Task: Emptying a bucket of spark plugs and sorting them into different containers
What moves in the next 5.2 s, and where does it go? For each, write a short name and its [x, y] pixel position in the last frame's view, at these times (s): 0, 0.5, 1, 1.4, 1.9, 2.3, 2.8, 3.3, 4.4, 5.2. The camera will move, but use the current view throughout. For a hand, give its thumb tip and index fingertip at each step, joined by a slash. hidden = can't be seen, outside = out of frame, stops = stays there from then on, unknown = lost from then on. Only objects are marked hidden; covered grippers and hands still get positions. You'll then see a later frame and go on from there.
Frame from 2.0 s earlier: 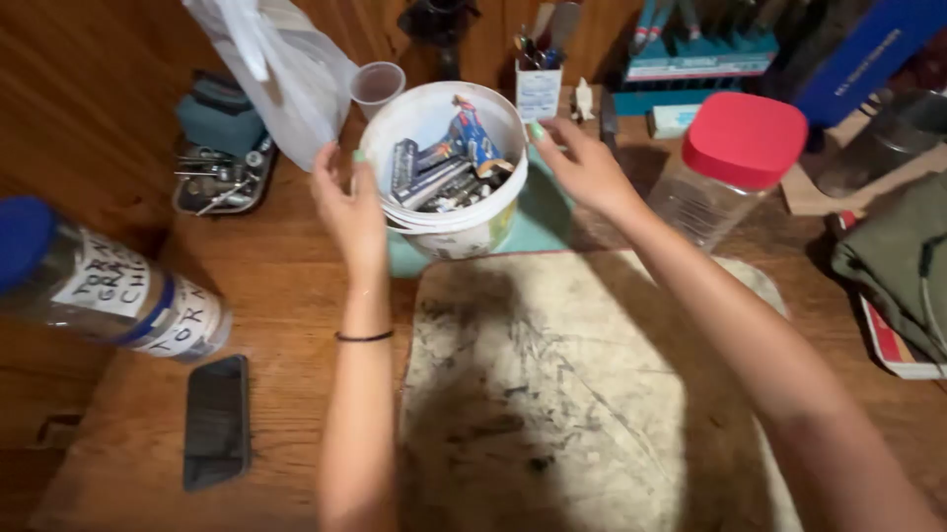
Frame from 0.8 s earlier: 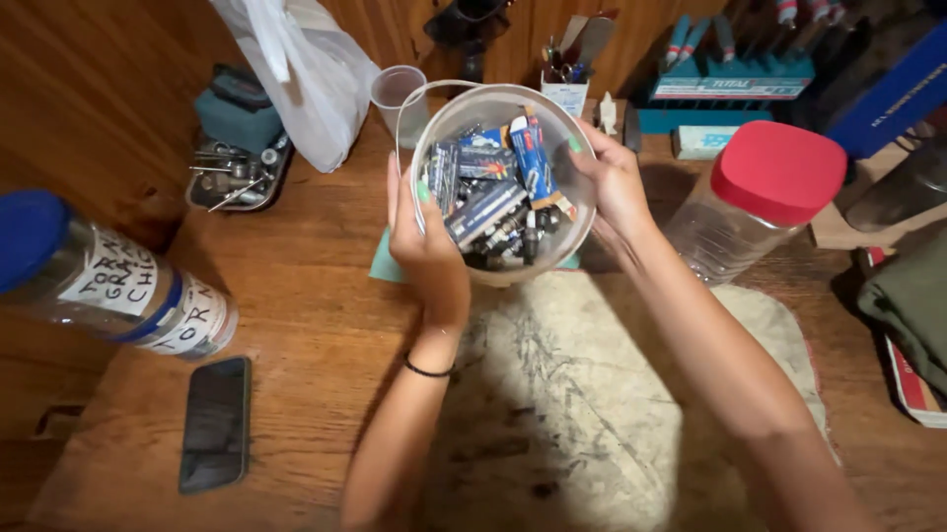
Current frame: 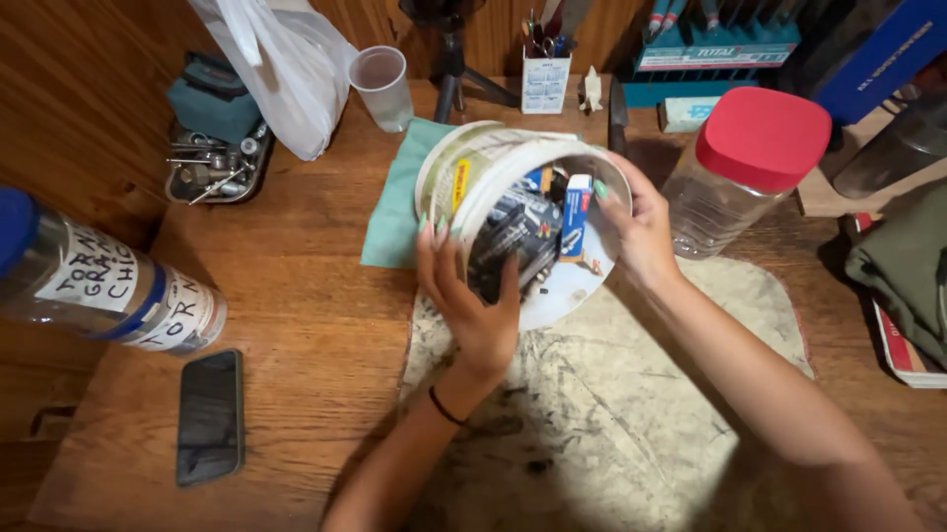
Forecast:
white plastic bucket: [521, 222] [533, 227] [536, 233] [522, 239] [539, 254] [555, 271] [574, 293] [593, 309] [617, 321] [624, 316]
pile of spark plugs: [533, 259] [541, 272] [552, 289] [563, 306] [564, 329] hidden hidden hidden [598, 441] [598, 441]
dark navy spark plug box: hidden [565, 313] [600, 486] stops
left hand: [513, 258]/[450, 238] [537, 305]/[495, 290] [557, 322]/[504, 293] [508, 309]/[484, 293] [509, 333]/[468, 283] [519, 363]/[467, 296] [529, 377]/[494, 315] [531, 382]/[508, 317] [516, 294]/[501, 261] [566, 392]/[527, 276]
right hand: [601, 190]/[608, 152] [607, 238]/[613, 191] [607, 233]/[611, 201] [608, 237]/[557, 202] [609, 253]/[593, 231] [638, 308]/[618, 267] [666, 347]/[647, 307] [684, 387]/[677, 346] [742, 436]/[703, 383] [663, 409]/[737, 300]

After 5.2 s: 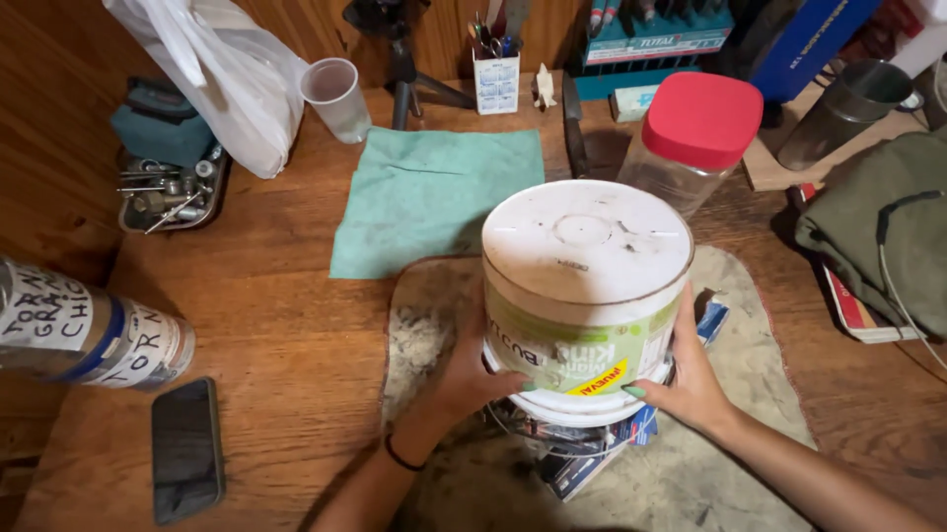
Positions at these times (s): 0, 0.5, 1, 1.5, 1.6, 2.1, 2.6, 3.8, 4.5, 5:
white plastic bucket: [584, 300] [562, 264] [570, 278] [560, 243] [541, 221] [454, 134] [415, 136] [413, 149] stops
clear plastic jar: [675, 174] [675, 174] [675, 174] [675, 174] [675, 174] [675, 174] [675, 174] [678, 177] [691, 183] [705, 193]
red jar lid: [701, 118] [701, 118] [701, 118] [701, 118] [701, 118] [701, 118] [701, 118] [690, 112] [712, 156] [852, 345]
left hand: [533, 381]/[486, 270] [516, 346]/[451, 235] [514, 382]/[458, 264] [507, 321]/[422, 213] [464, 274]/[390, 197] [285, 163]/[343, 123] [252, 105]/[260, 81] [666, 207]/[633, 87] [681, 231]/[645, 101] [668, 267]/[651, 108]
right hand: [629, 386]/[688, 273] [611, 356]/[677, 231] [618, 382]/[682, 257] [623, 350]/[676, 212] [632, 309]/[656, 158] [526, 151]/[538, 78] [500, 103]/[496, 76] [664, 171]/[694, 58] [666, 237]/[678, 99] [826, 408]/[813, 263]

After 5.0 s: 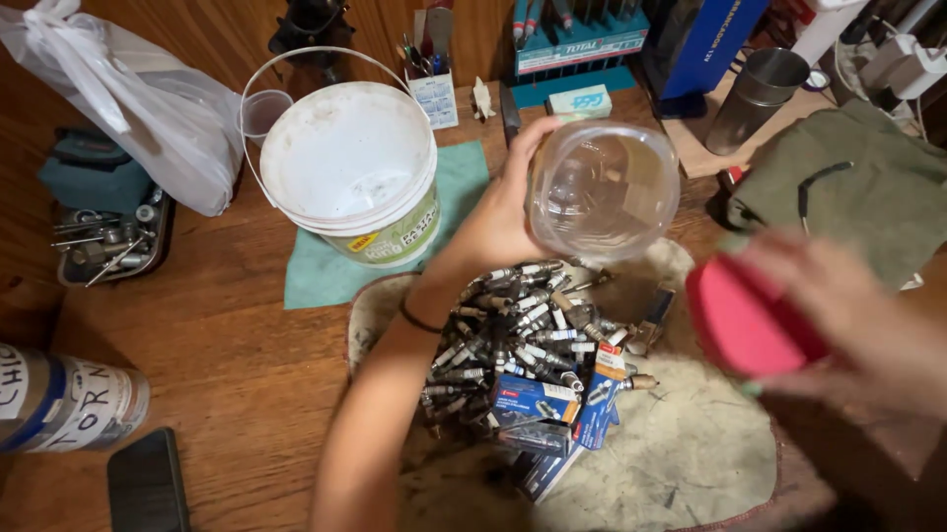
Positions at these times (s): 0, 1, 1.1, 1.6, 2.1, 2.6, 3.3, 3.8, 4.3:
clear plastic jar: [602, 192] [537, 133] [535, 122] [573, 111] [612, 147] [604, 151] stops
red jar lid: [752, 318] [710, 399] stops
blue spark plug box: [534, 400] [534, 400] [534, 400] [534, 400] [534, 400] [534, 400] [534, 400] [538, 432] [528, 443]
blue spark plug box with orange end: [599, 396] [599, 396] [599, 396] [599, 396] [599, 396] [599, 396] [599, 396] [639, 410] [643, 413]
left hand: [594, 263]/[556, 116] [561, 206]/[465, 94] [562, 184]/[470, 85] [595, 141]/[519, 72] [627, 184]/[575, 96] [535, 324]/[518, 220] [518, 441]/[513, 396] [517, 469]/[522, 438] [511, 351]/[497, 324]
right hand: [759, 378]/[726, 244] [617, 201]/[607, 173] [608, 192]/[582, 169] [633, 304]/[602, 294] [664, 390]/[635, 340] [713, 451]/[670, 345] [640, 432]/[591, 385] [670, 419]/[650, 385] [573, 319]/[555, 304]

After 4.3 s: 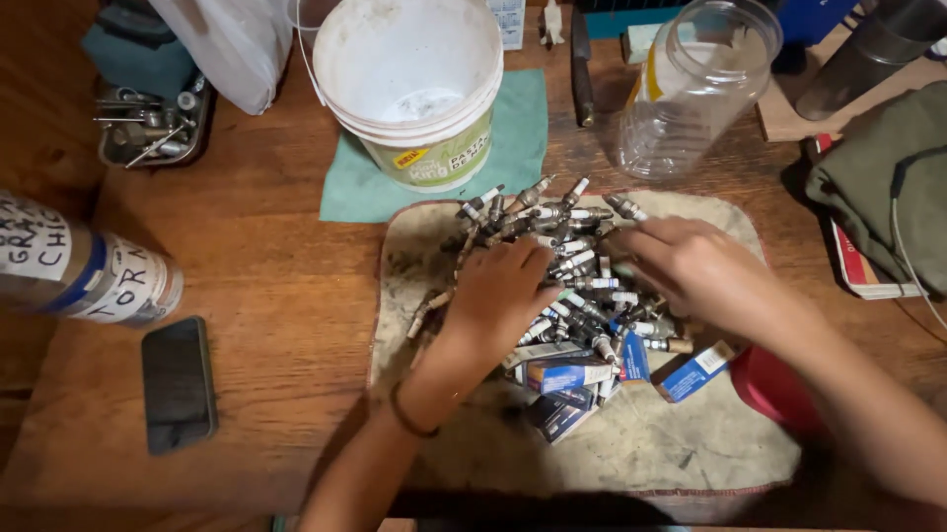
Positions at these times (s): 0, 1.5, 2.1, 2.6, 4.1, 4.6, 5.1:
used spark plug: hidden [594, 295] [522, 317] [538, 325] [554, 329] [550, 327] [453, 111]
used spark plug: hidden hidden hidden [607, 257] [578, 315] [572, 318] [468, 104]
used spark plug: hidden hidden hidden hidden [601, 320] [590, 311] [487, 105]
left hand: [556, 290]/[546, 261] [559, 286]/[588, 266] [517, 282]/[550, 252] [535, 302]/[562, 266] [495, 280]/[594, 287] [494, 276]/[586, 275] [485, 123]/[482, 77]
right hand: [630, 266]/[613, 248] [593, 263]/[578, 268] [569, 257]/[562, 239] [609, 234]/[600, 221] [608, 294]/[593, 293] [617, 238]/[613, 231] [636, 228]/[634, 216]

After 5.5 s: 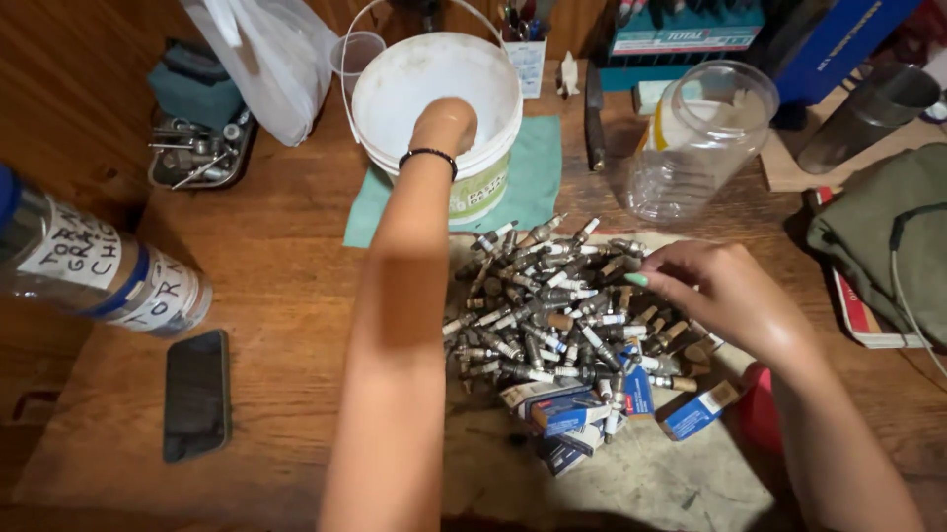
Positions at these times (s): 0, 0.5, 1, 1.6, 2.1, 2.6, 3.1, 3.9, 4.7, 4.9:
white plastic bucket: [440, 126] [440, 126] [440, 125] [398, 169] [449, 144] [443, 151] stops
brown-stained spark plug: hidden hidden hidden hidden hidden hidden hidden [628, 289] [529, 289] [529, 300]
left hand: [460, 146]/[453, 154] [445, 151]/[442, 164] [437, 181]/[429, 185] [423, 213]/[431, 225] [462, 192]/[466, 192] [453, 215]/[439, 214] [571, 310]/[590, 279] [497, 220]/[552, 207] [505, 263]/[539, 248] [530, 267]/[547, 248]
right hand: [642, 282]/[637, 271] [641, 284]/[638, 275] [637, 290]/[635, 282] [642, 294]/[636, 283] [668, 290]/[658, 273] [653, 300]/[641, 290] [588, 351]/[608, 351] [642, 306]/[633, 303] [617, 326]/[615, 328] [583, 387]/[584, 372]

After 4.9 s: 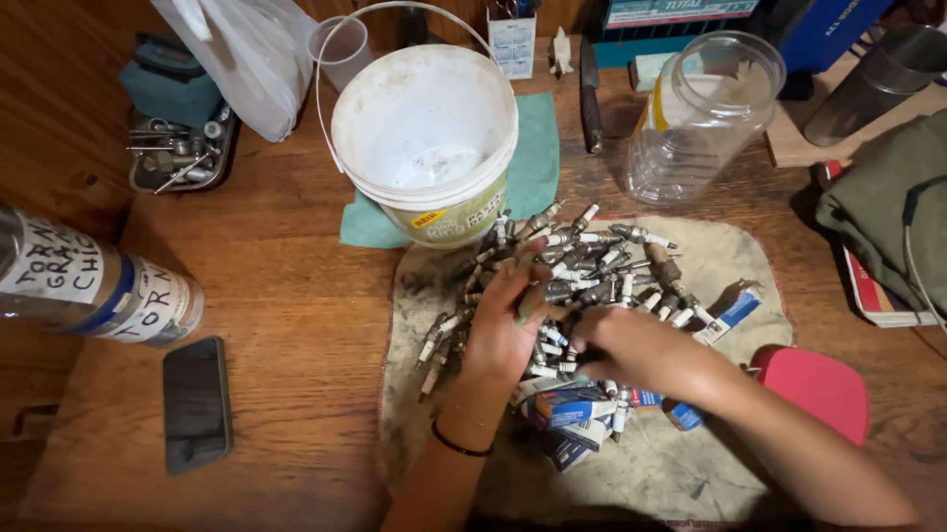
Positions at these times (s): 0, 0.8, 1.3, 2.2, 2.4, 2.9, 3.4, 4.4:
brown-stained spark plug: [527, 296] [561, 310] [541, 305] [542, 297] [550, 302] [552, 311] hidden hidden
blackened spark plug: hidden [592, 291] [554, 286] [556, 285] [564, 290] [568, 295] hidden hidden
white spark plug with blue rings: hidden hidden hidden [609, 278] [612, 272] [583, 282] [490, 121] hidden
left hand: [526, 261]/[544, 240] [532, 274]/[583, 261] [517, 270]/[565, 249] [519, 267]/[556, 247] [530, 271]/[569, 253] [560, 283]/[582, 264] [503, 134]/[498, 104] [509, 164]/[515, 129]
right hand: [586, 381]/[587, 366] [601, 294]/[595, 283] [609, 298]/[606, 290] [619, 283]/[606, 259] [627, 256]/[612, 232] [627, 254]/[613, 239] [635, 313]/[622, 305] [613, 323]/[604, 305]

